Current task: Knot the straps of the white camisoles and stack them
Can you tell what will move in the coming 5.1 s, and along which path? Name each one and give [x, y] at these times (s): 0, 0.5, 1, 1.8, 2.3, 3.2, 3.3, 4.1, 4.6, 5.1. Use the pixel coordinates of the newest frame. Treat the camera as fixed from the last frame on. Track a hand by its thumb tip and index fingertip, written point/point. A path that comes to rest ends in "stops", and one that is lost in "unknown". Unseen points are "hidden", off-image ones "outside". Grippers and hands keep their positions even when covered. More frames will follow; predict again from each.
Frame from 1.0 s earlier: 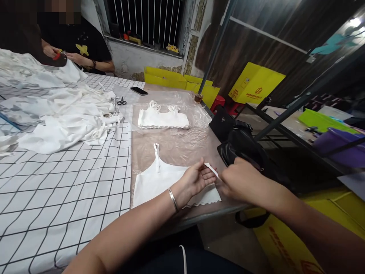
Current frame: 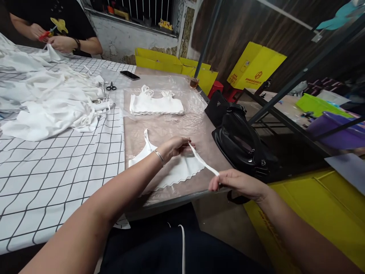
white camisole: [172, 169] [170, 168] [170, 168] [169, 168] [166, 169] [162, 74] [162, 63] [160, 105] stops
white camisole: hidden hidden hidden hidden hidden hidden hidden [62, 108] [61, 111] [23, 169]
left hand: [188, 139]/[190, 140] [179, 158]/[176, 157] [182, 155]/[183, 157] [181, 155]/[181, 158] [143, 170]/[134, 172] [112, 41]/[107, 33] [119, 39]/[116, 32] [113, 101]/[111, 101] [41, 113]/[33, 117] [50, 189]/[60, 182]
right hand: [215, 175]/[213, 185] [203, 127]/[202, 127] [184, 145]/[185, 144] [183, 151]/[184, 154] [196, 158]/[203, 156] [201, 61]/[208, 57] [197, 63]/[202, 59] [181, 106]/[185, 104] [161, 138]/[167, 134] [63, 162]/[78, 154]

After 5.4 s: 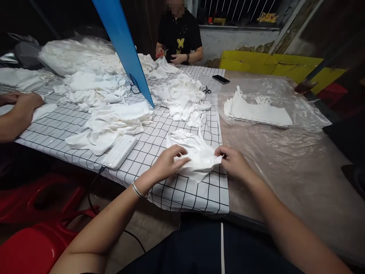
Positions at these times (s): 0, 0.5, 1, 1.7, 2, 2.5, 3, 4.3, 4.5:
white camisole: [195, 155] [190, 157] [212, 158] [228, 158] [224, 156] [226, 157] [227, 155] [299, 142] [338, 136]
left hand: [188, 161]/[188, 159] [168, 154]/[178, 149] [189, 148]/[198, 144] [215, 148]/[210, 150] [210, 153]/[205, 146] [218, 142]/[214, 142] [218, 144]/[211, 146] [265, 116]/[258, 120] [323, 146]/[293, 125]
right hand: [219, 160]/[215, 157] [196, 152]/[199, 150] [213, 138]/[217, 137] [240, 156]/[243, 156] [237, 145]/[239, 144] [232, 138]/[233, 134] [224, 157]/[225, 157] [364, 80]/[359, 97] [351, 78]/[362, 85]

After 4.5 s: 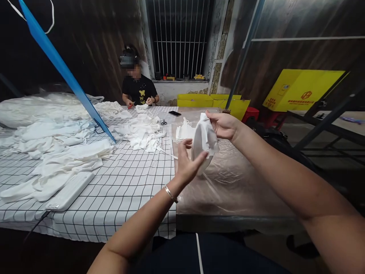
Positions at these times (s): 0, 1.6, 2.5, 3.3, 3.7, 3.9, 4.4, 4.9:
white camisole: [205, 140] [224, 85] [205, 181] [203, 181] [212, 183] [214, 187] [209, 193] [210, 196]
left hand: [201, 147]/[189, 138] [193, 56]/[192, 53] [178, 188]/[180, 188] [176, 185]/[181, 182] [177, 194]/[182, 197] [177, 200]/[181, 203] [169, 207]/[170, 207] [197, 186]/[193, 187]
right hand: [202, 113]/[204, 116] [259, 74]/[268, 76] [228, 193]/[230, 189] [218, 182]/[220, 175] [255, 195]/[252, 191] [259, 202]/[257, 198] [255, 207]/[254, 201] [195, 158]/[202, 161]

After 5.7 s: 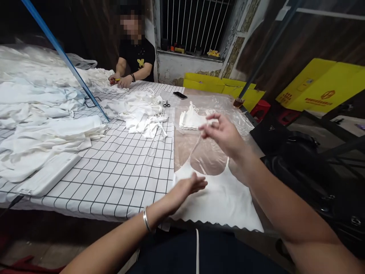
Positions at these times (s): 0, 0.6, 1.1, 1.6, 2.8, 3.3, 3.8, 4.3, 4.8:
white camisole: [216, 199] [210, 205] [213, 207] [213, 199] [212, 202] [210, 198] [213, 196] [204, 192] [207, 190]
left hand: [197, 175]/[207, 180] [205, 167]/[215, 170] [207, 188]/[208, 186] unknown
right hand: [204, 131]/[206, 124] [205, 177]/[202, 170] [202, 171]/[203, 173] [210, 166]/[212, 162] [198, 182]/[198, 182] [189, 150]/[189, 146] [220, 154]/[222, 155] [218, 156]/[224, 155] [237, 125]/[238, 126]

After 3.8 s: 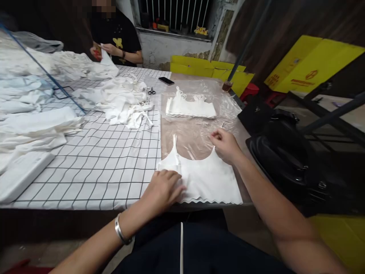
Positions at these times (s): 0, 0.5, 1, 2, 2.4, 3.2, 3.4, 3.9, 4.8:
white camisole: [201, 180] [195, 177] [197, 174] [204, 186] [201, 181] [199, 183] [198, 183] [199, 183] [202, 183]
left hand: [186, 185]/[184, 177] [229, 193]/[233, 183] [234, 185]/[237, 180] [222, 143]/[230, 144] [209, 169]/[204, 165] [212, 171]/[209, 173] [211, 170]/[209, 173] [212, 170]/[210, 175] [185, 171]/[180, 163]
right hand: [207, 139]/[209, 140] [207, 142]/[213, 140] [224, 109]/[225, 109] [232, 194]/[227, 194] [228, 163]/[229, 161] [215, 164]/[217, 160] [212, 166]/[215, 162] [212, 167]/[215, 166] [225, 143]/[232, 147]

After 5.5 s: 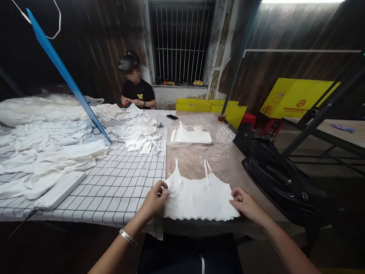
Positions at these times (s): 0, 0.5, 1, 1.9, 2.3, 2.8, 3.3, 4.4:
white camisole: [200, 198] [199, 116] [192, 136] stops
white camisole: hidden hidden hidden [145, 127] [186, 178] [196, 178] [194, 153] [194, 179]
left hand: [168, 192]/[166, 190] [174, 109]/[175, 107] [178, 137]/[177, 136] [139, 111]/[143, 110] [189, 206]/[196, 198] [170, 167]/[171, 168] [162, 138]/[162, 137] [166, 177]/[172, 175]

